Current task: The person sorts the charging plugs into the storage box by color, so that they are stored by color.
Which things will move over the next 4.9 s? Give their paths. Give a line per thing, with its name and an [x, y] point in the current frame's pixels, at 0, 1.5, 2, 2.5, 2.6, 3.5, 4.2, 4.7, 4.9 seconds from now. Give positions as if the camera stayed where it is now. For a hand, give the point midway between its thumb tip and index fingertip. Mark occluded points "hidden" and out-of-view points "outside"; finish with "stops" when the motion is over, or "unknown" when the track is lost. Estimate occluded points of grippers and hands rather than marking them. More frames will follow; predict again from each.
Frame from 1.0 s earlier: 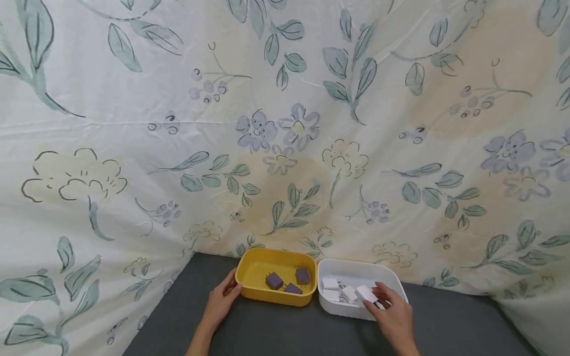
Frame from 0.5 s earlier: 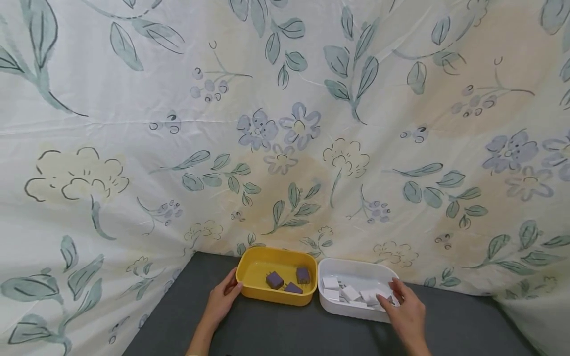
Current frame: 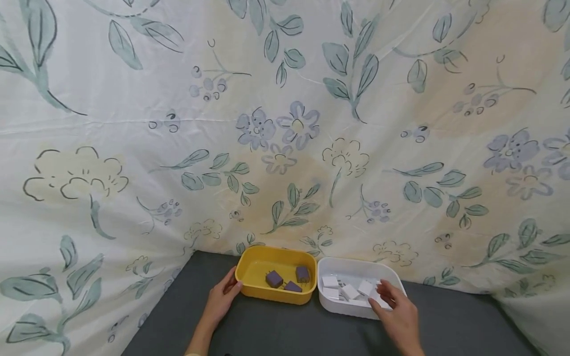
purple charging plug: hidden hidden hidden hidden hidden [310, 346] [309, 310] [308, 287] [308, 280]
right hand: [378, 291] [327, 328] [308, 351] outside outside [309, 337] [309, 305] [308, 283] [306, 277]

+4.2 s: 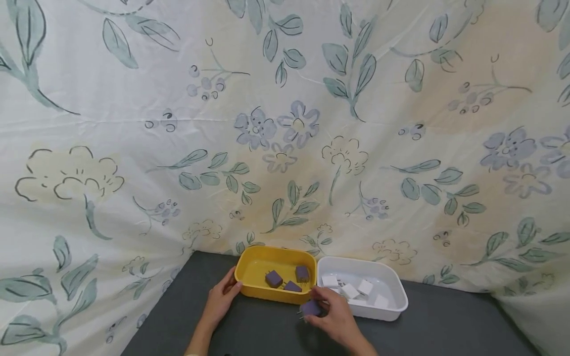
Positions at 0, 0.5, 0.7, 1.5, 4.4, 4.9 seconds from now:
purple charging plug: [309, 309] [308, 286] [308, 279] [302, 286] stops
right hand: [308, 304] [307, 282] [306, 277] [314, 284] unknown

